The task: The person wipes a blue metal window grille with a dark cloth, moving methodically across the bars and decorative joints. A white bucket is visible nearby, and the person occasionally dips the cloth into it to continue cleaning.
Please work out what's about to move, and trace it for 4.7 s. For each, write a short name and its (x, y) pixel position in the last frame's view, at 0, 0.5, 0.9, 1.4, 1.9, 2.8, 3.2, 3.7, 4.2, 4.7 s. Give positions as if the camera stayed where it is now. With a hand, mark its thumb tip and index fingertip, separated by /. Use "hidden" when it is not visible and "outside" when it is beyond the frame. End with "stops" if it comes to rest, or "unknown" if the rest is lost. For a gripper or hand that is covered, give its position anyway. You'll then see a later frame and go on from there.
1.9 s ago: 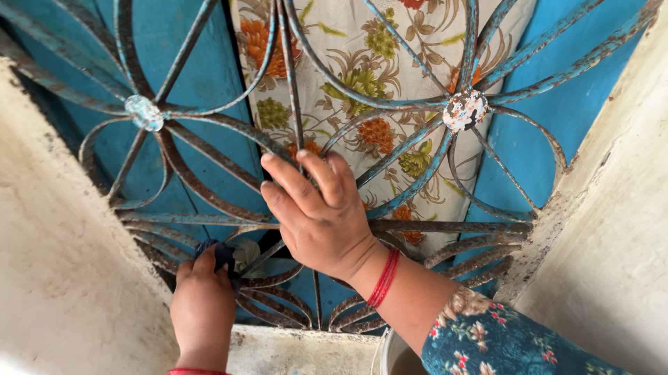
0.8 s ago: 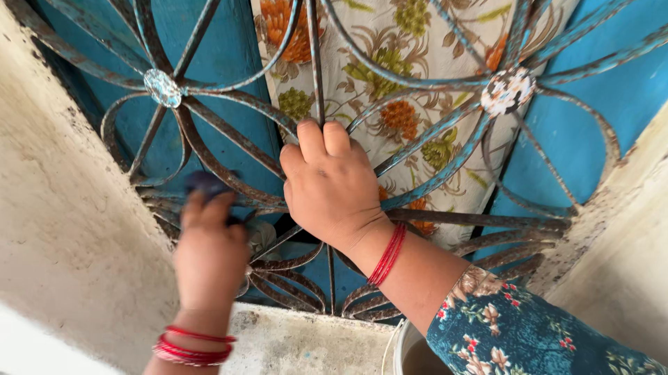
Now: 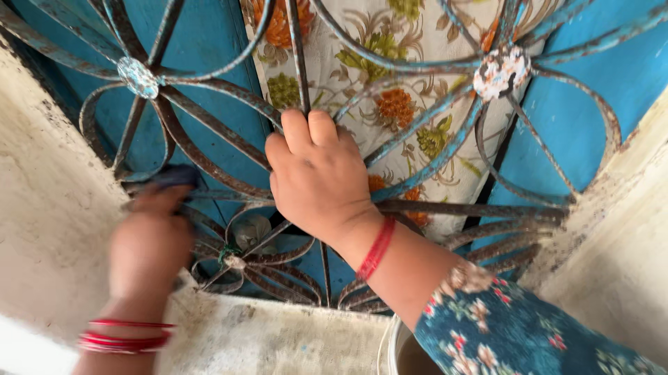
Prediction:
dark blue cloth: (174, 181) (207, 192) (173, 181) (158, 182) (153, 182) (160, 179) (204, 185) (188, 129) (251, 179) (214, 164)
left hand: (180, 212)/(190, 182) (217, 229)/(221, 196) (188, 226)/(189, 187) (150, 214)/(167, 192) (152, 211)/(164, 188) (164, 219)/(175, 186) (223, 223)/(225, 192) (175, 178)/(188, 150) (244, 227)/(259, 195) (201, 203)/(221, 179)
right hand: (282, 165)/(283, 156) (281, 171)/(284, 157) (277, 168)/(279, 154) (269, 165)/(267, 150) (267, 163)/(266, 150) (265, 162)/(264, 148) (262, 162)/(262, 151) (269, 169)/(251, 144) (263, 163)/(257, 150) (266, 164)/(255, 147)

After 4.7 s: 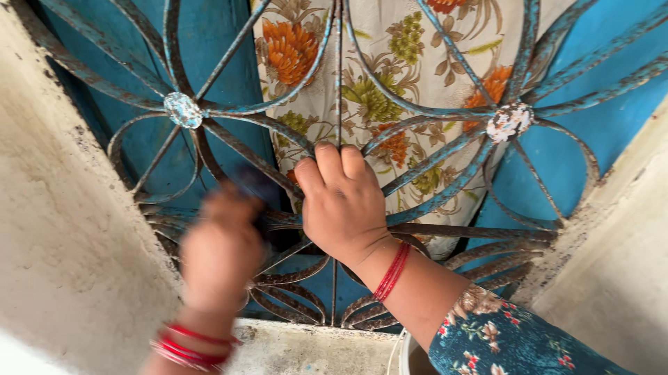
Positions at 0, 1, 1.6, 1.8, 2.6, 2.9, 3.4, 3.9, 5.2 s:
dark blue cloth: (254, 185) (271, 143) (294, 179) (229, 123) (272, 153) (260, 131) (263, 147) (299, 164) (116, 139)
left hand: (241, 222)/(259, 200) (262, 166)/(261, 141) (274, 186)/(293, 157) (204, 132)/(214, 110) (246, 146)/(248, 115) (264, 136)/(220, 93) (234, 137)/(224, 124) (315, 195)/(309, 176) (111, 151)/(100, 133)
right hand: (312, 187)/(304, 172) (357, 106)/(349, 89) (325, 84)/(352, 35) (319, 94)/(344, 60) (320, 93)/(347, 43) (323, 95)/(353, 56) (321, 93)/(351, 56) (325, 95)/(352, 58) (179, 103)/(211, 85)

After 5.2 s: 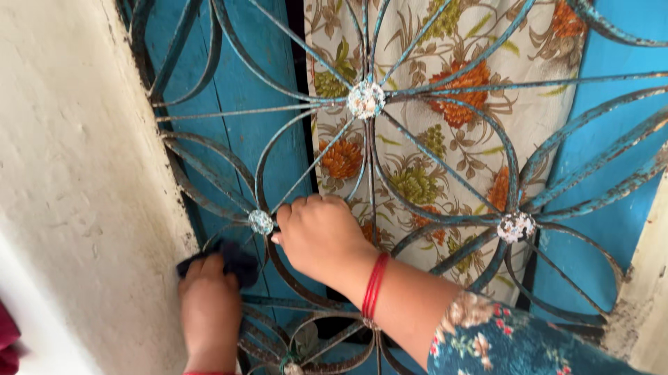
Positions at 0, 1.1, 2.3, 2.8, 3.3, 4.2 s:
dark blue cloth: (232, 260) (257, 245) (256, 297) (270, 290) (222, 277) (228, 251)
left hand: (227, 268)/(223, 256) (245, 255)/(243, 249) (237, 303)/(245, 264) (252, 292)/(254, 266) (204, 268)/(204, 237) (225, 258)/(214, 238)

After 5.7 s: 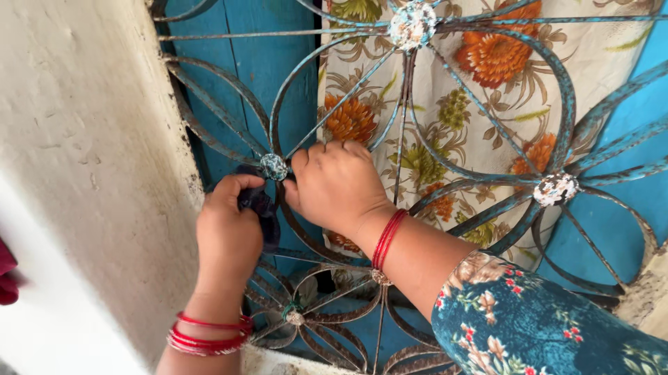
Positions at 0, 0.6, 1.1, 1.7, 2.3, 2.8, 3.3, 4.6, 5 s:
dark blue cloth: (261, 208) (228, 230) (243, 170) (222, 151) (265, 128) (227, 138) (244, 124) (243, 213) (234, 160)
left hand: (240, 211)/(252, 179) (203, 226)/(192, 194) (241, 196)/(252, 167) (213, 165)/(210, 130) (250, 159)/(267, 115) (187, 108)/(200, 94) (252, 138)/(244, 116) (220, 174)/(221, 150) (213, 102)/(216, 92)
right hand: (290, 183)/(312, 170) (289, 185)/(312, 175) (294, 194)/(315, 184) (299, 192)/(318, 183) stops

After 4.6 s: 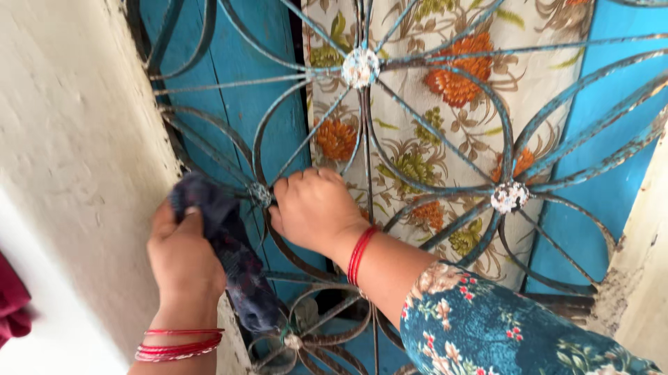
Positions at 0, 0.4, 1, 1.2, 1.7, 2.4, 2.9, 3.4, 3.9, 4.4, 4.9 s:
dark blue cloth: (221, 237) (211, 188) (215, 116) (214, 128) (220, 131) (220, 168) (276, 117) (244, 168) (289, 199) (280, 111) (311, 113)
left hand: (197, 202)/(197, 179) (188, 136)/(192, 127) (210, 158)/(222, 112) (205, 135)/(226, 117) (222, 171)/(236, 136) (223, 202)/(230, 162) (279, 137)/(276, 118) (249, 166)/(228, 156) (253, 149)/(243, 126) (292, 128)/(277, 99) (306, 122)/(295, 103)
right hand: (276, 211)/(293, 199) (275, 211)/(295, 201) (274, 212)/(295, 202) (276, 210)/(295, 201) (279, 146)/(279, 141) (299, 123)/(308, 76) (299, 109)/(307, 86) (270, 112)/(311, 81) (279, 101)/(308, 76) (307, 89)/(316, 6) (415, 189)/(439, 47)

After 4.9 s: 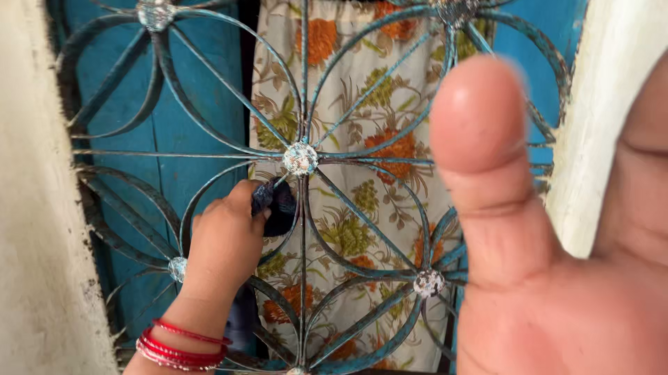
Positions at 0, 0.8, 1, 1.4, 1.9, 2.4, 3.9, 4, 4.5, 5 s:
dark blue cloth: (273, 206) (273, 204) (258, 212) (228, 244) (219, 258) (305, 264) (246, 321) (255, 313) (232, 262) (216, 269)
left hand: (267, 215)/(258, 195) (260, 209)/(253, 189) (241, 225)/(238, 204) (218, 259)/(214, 246) (196, 276)/(206, 254) (263, 219)/(263, 216) (257, 230)/(243, 229) (263, 213)/(258, 217) (222, 263)/(222, 239) (226, 310)/(215, 266)
right hand: (472, 284)/(466, 145) (504, 252)/(487, 138) (413, 214)/(435, 113) (265, 186)/(269, 157) (249, 187)/(265, 162) (238, 192)/(275, 179) (248, 197)/(275, 165) (249, 196)/(276, 167) (254, 189)/(273, 156) (252, 272)/(244, 251)

